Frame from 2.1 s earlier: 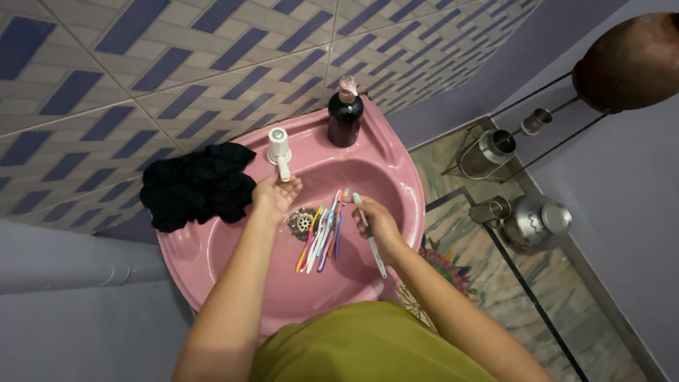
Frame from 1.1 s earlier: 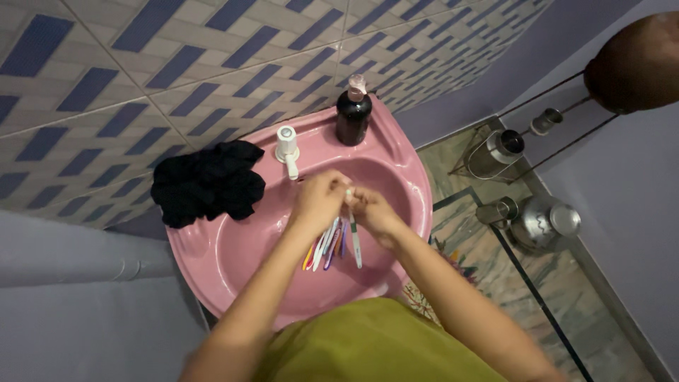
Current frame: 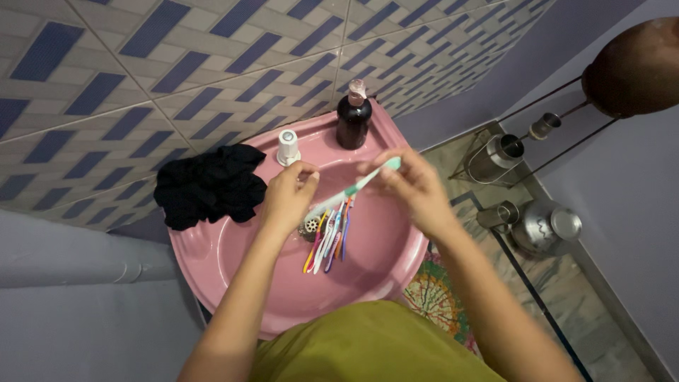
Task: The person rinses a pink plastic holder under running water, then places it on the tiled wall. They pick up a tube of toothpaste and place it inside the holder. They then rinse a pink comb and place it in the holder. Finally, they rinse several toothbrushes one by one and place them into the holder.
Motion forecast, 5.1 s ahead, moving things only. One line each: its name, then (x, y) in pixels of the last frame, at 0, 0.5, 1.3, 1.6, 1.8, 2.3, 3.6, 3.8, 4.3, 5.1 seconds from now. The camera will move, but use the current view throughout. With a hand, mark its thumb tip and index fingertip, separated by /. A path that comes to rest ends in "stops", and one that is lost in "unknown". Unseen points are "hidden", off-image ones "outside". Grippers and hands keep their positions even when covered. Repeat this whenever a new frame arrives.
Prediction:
green and white toothbrush: (353, 189) (365, 194) (367, 208) (366, 181) (364, 183) (333, 198) (272, 177) (277, 155) (349, 144) outside
left hand: (317, 176)/(314, 171) (300, 145)/(282, 136) (293, 148)/(292, 137) (339, 178)/(339, 172) (333, 197)/(329, 199) (308, 200)/(305, 199) (258, 189)/(251, 195) (260, 183)/(254, 186) (325, 176)/(322, 174) (512, 41)/(509, 6)
right hand: (377, 176)/(369, 170) (388, 188)/(382, 177) (372, 213)/(361, 202) (397, 169)/(391, 165) (393, 170)/(389, 165) (346, 213)/(335, 187) (381, 207)/(373, 190) (368, 204)/(359, 188) (360, 182)/(353, 149) outside

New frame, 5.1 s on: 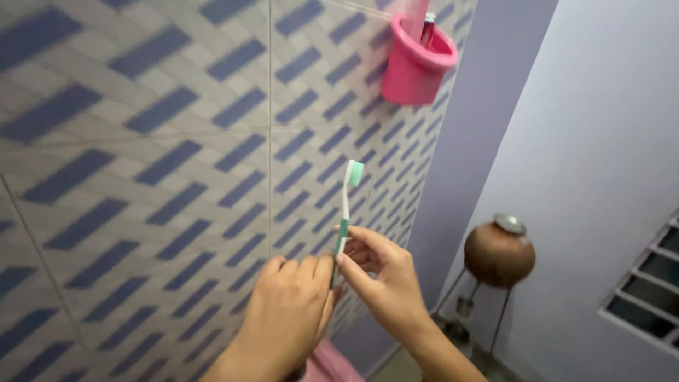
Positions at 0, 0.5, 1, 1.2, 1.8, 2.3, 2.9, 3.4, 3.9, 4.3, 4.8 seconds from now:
green and white toothbrush: (344, 226) (434, 19) outside outside outside (384, 7) hidden hidden hidden hidden hidden
white tap knob: outside outside outside outside outside outside outside outside (248, 364) (243, 367) (238, 375)
left hand: (334, 292)/(325, 275) (234, 166)/(237, 110) (196, 161)/(207, 68) (200, 157)/(209, 65) (200, 156)/(209, 65) (195, 183)/(222, 116) (256, 342)/(244, 294) outside (258, 374)/(250, 360) (263, 372)/(248, 360) outside
right hand: (339, 260)/(341, 232) (417, 51)/(428, 29) outside (399, 6)/outside (405, 2)/(415, 4) (366, 98)/(365, 92) (325, 296)/(324, 284) outside outside outside outside

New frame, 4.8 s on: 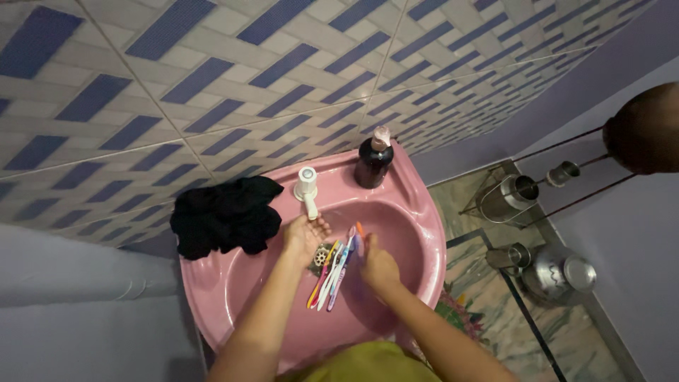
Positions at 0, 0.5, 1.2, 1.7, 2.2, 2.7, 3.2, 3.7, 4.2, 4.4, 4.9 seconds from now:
orange and grey toothbrush: (363, 250) (345, 255) (319, 262) (319, 260) (319, 261) (326, 249) (333, 229) (349, 204) (340, 217) (348, 225) (558, 188)
left hand: (307, 215)/(317, 217) (309, 224)/(319, 220) (318, 223)/(316, 220) (324, 230)/(315, 226) (316, 228)/(318, 229) (309, 234)/(309, 226) (299, 211)/(296, 196) (299, 216)/(295, 201) (304, 213)/(298, 188) (322, 202)/(317, 178) (439, 184)/(454, 148)
right hand: (363, 259)/(367, 242) (323, 260)/(320, 257) (321, 261)/(314, 257) (321, 263)/(313, 256) (324, 266)/(311, 257) (328, 253)/(322, 243) (347, 222)/(345, 213) (359, 215)/(358, 201) (355, 227)/(350, 213) (355, 227)/(350, 215) (453, 191)/(447, 172)

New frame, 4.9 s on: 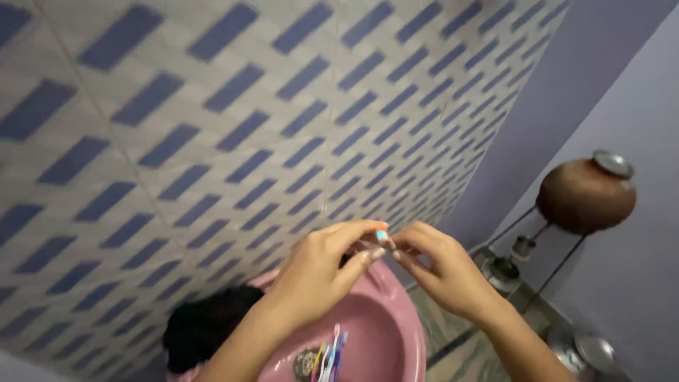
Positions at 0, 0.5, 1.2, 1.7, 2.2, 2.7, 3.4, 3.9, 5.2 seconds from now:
orange and grey toothbrush: (388, 242) (600, 66) outside outside outside outside hidden hidden hidden
yellow and pink toothbrush: (317, 366) (317, 366) (317, 366) (317, 366) (317, 366) (317, 366) (317, 366) (336, 358) (331, 334)
left hand: (375, 253)/(380, 226) (515, 118)/(523, 72) outside outside outside outside (377, 236)/(357, 196) (329, 365)/(327, 360) (340, 341)/(339, 338)
right hand: (397, 257)/(390, 243) (563, 113)/(553, 91) outside outside outside outside (406, 219)/(397, 206) (389, 341)/(381, 336) (316, 301)/(312, 302)

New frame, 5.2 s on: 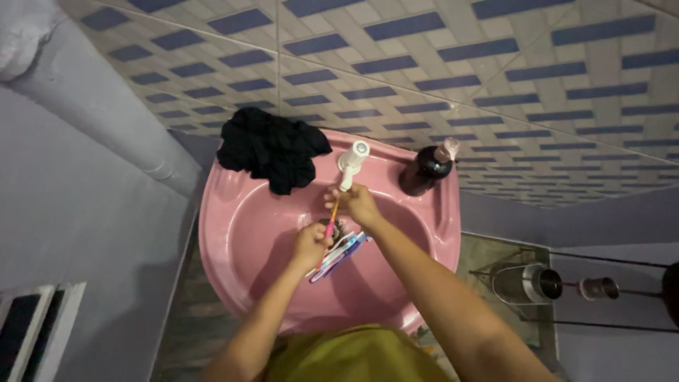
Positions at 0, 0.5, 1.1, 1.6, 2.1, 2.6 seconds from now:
yellow and pink toothbrush: (330, 229) (331, 218) (333, 205) (340, 196) (331, 228) (338, 223)
left hand: (331, 240)/(332, 237) (331, 229)/(330, 225) (330, 213)/(332, 203) (343, 198)/(340, 194) (336, 219)/(334, 216) (339, 217)/(336, 217)
right hand: (336, 194)/(332, 192) (337, 188)/(333, 187) (344, 194)/(338, 186) (349, 194)/(347, 187) (347, 203)/(342, 196) (343, 222)/(335, 220)

